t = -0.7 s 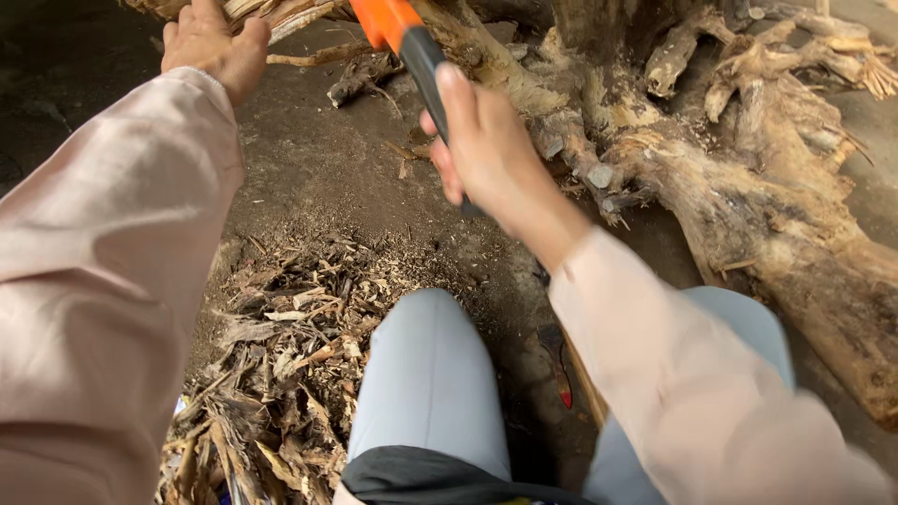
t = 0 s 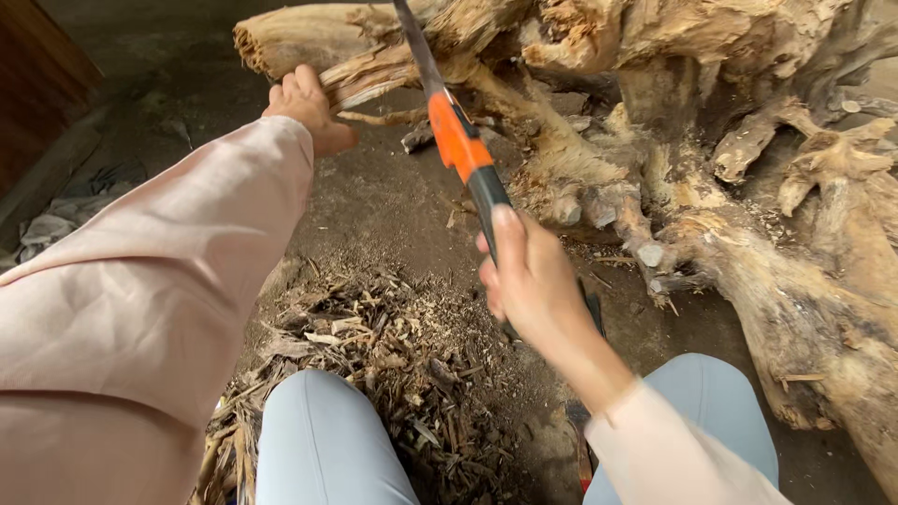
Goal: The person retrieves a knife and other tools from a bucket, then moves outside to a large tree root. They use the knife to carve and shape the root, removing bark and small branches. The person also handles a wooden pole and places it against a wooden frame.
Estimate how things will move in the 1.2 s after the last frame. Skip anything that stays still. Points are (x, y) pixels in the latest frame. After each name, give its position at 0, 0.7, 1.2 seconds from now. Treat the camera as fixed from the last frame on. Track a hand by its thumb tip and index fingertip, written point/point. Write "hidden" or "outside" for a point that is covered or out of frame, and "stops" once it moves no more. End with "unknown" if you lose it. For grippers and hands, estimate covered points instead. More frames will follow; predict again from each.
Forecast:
orange and black hand saw: (462, 146) (439, 73) (441, 79)
right hand: (497, 206)/(478, 248) (453, 87)/(444, 145) (444, 103)/(434, 154)

